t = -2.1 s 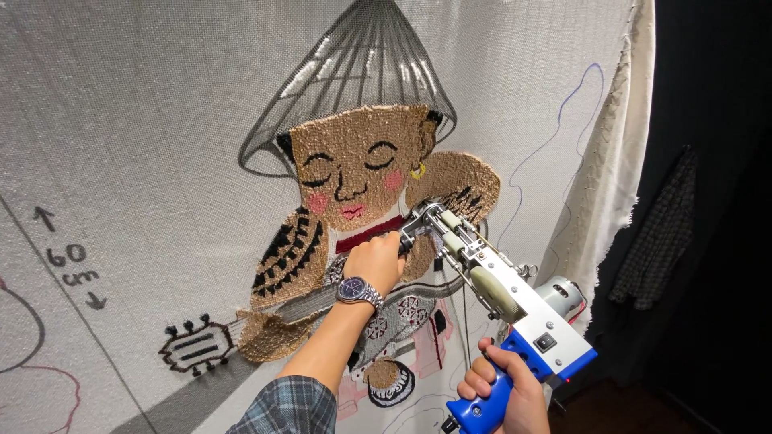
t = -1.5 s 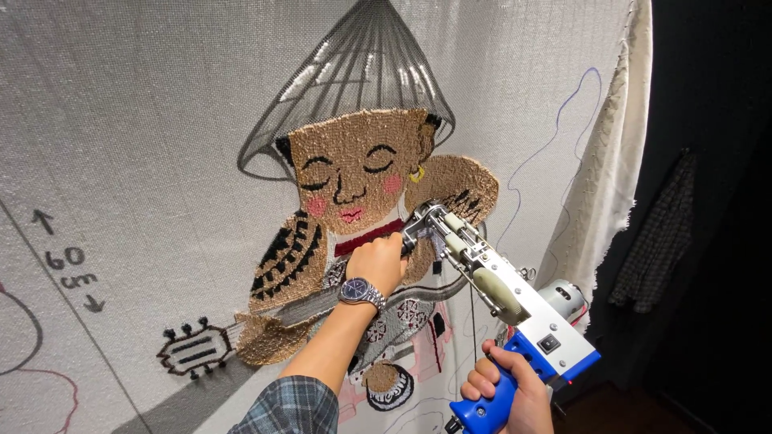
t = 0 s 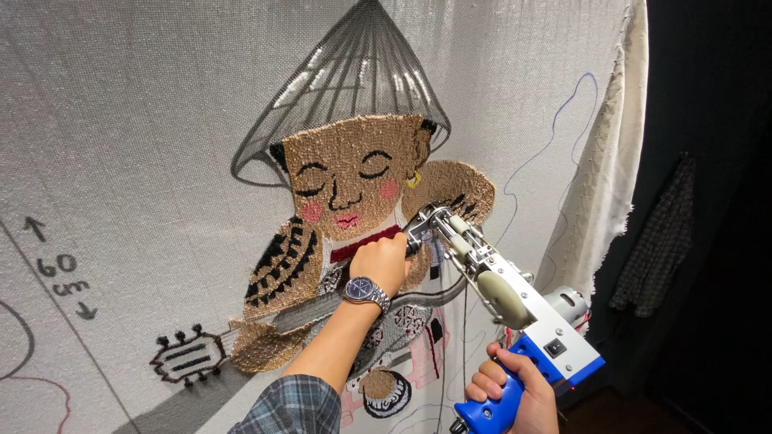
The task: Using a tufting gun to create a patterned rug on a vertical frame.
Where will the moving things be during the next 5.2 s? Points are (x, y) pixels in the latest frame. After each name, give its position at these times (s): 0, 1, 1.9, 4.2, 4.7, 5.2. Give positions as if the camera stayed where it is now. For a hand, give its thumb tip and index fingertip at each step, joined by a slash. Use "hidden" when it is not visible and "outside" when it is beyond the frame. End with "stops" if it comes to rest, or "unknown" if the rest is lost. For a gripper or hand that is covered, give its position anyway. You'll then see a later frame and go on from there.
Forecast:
blue and silver tufting gun: (521, 301) (528, 300) (547, 306) hidden hidden outside
left hand: (407, 261)/(397, 250) (413, 258)/(403, 246) (441, 272)/(425, 265) unknown
right hand: (503, 352)/(494, 350) (514, 349)/(500, 345) (545, 367)/(519, 348) (447, 286)/(455, 233) (448, 326)/(432, 299) outside

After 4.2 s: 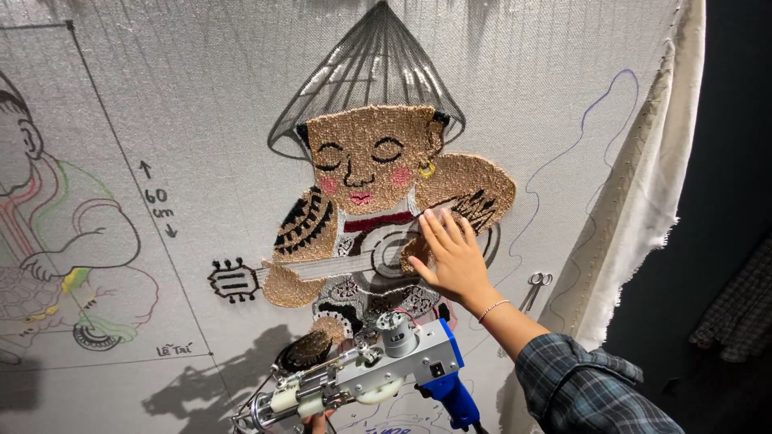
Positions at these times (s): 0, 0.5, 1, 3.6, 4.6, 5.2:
blue and silver tufting gun: hidden hidden (406, 392) (216, 349) (466, 333) (532, 334)
right hand: (411, 260)/(424, 215) (402, 291)/(404, 271) (452, 429)/(442, 429) (661, 295)/(631, 292) (495, 390)/(476, 387) (535, 398)/(513, 391)

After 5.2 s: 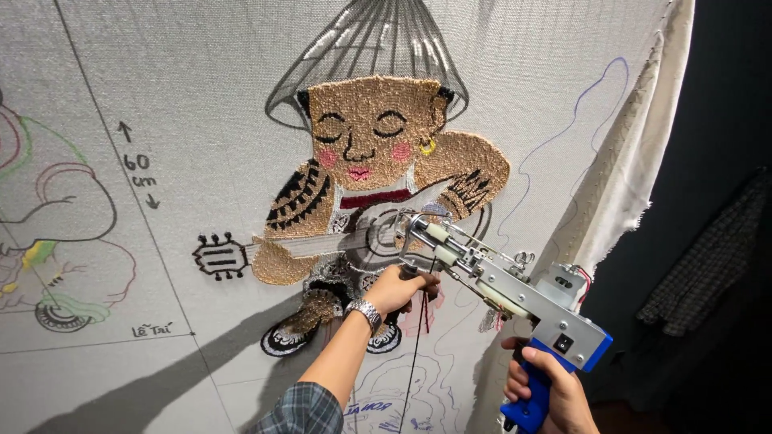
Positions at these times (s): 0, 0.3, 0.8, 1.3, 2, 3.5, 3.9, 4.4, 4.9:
blue and silver tufting gun: (521, 295) (516, 291) (510, 284) (508, 284) (506, 281) (493, 277) (476, 274) (458, 274) (459, 272)
left hand: (429, 277)/(434, 282) (428, 272)/(434, 278) (425, 269)/(431, 274) (423, 268)/(430, 273) (423, 266)/(430, 272) (420, 258)/(424, 262) (411, 251)/(395, 259) (380, 236)/(371, 234) (376, 236)/(366, 231)
right hand: (526, 351)/(503, 347) (518, 341)/(497, 338) (510, 332)/(488, 330) (508, 328)/(486, 328) (510, 327)/(488, 325) (484, 319)/(471, 318) (454, 313)/(455, 309) (432, 313)/(425, 309) (432, 316)/(424, 310)

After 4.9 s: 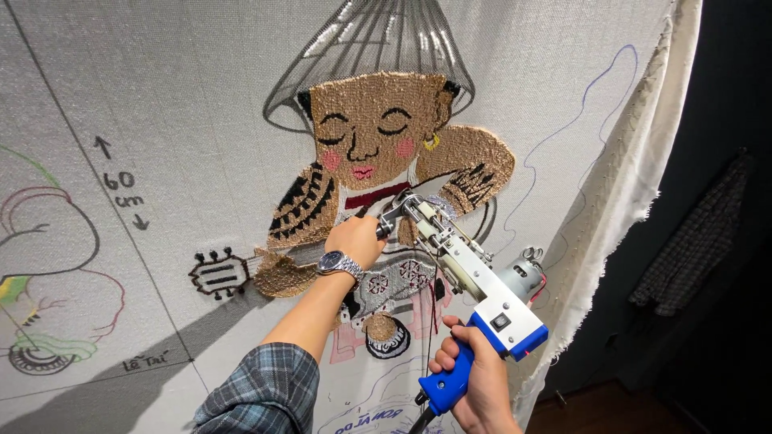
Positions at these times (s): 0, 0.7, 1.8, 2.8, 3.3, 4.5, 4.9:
blue and silver tufting gun: (480, 277) (479, 275) (489, 276) (493, 276) (494, 271) (502, 269) (506, 269)
left hand: (384, 242)/(372, 237) (385, 239)/(376, 231) (388, 235)/(379, 227) (392, 233)/(381, 224) (393, 230)/(383, 223) (398, 227)/(387, 220) (402, 225)/(392, 218)
right hand: (458, 329)/(447, 322) (459, 325)/(452, 324) (466, 326)/(455, 321) (470, 323)/(460, 320) (473, 321)/(462, 319) (478, 317)/(468, 315) (484, 314)/(472, 311)

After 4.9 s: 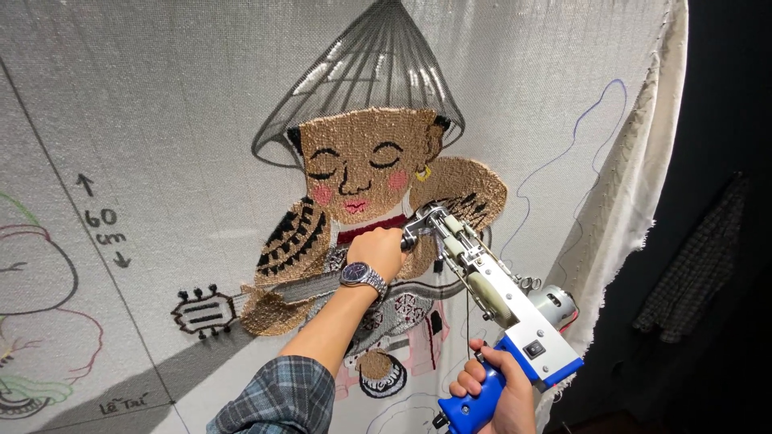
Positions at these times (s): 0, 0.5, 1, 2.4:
left hand: (403, 256)/(392, 248) (405, 252)/(395, 246) (405, 246)/(397, 243) (402, 232)/(399, 233)

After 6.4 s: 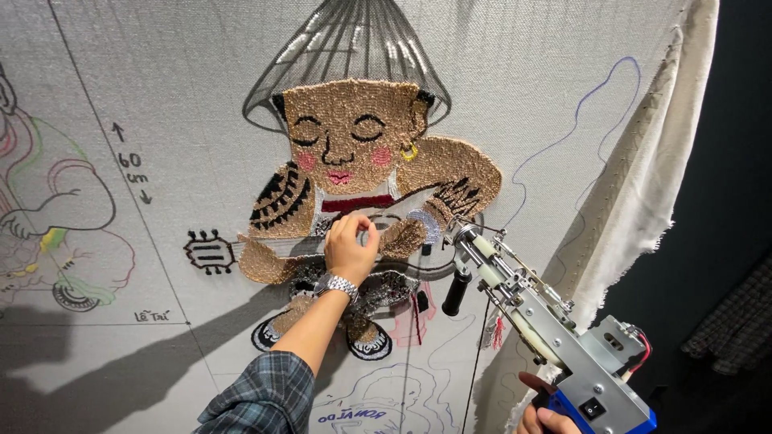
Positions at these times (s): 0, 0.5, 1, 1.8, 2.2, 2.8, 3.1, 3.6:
blue and silver tufting gun: hidden hidden (533, 334) (514, 316) (509, 315) (507, 315) (505, 315) (492, 304)
left hand: (372, 227)/(366, 228) (380, 213)/(375, 216) (415, 296)/(403, 275) (426, 295)/(424, 298) (422, 300)/(419, 300) (416, 299)/(415, 308) (414, 297)/(417, 302) (415, 283)/(417, 275)

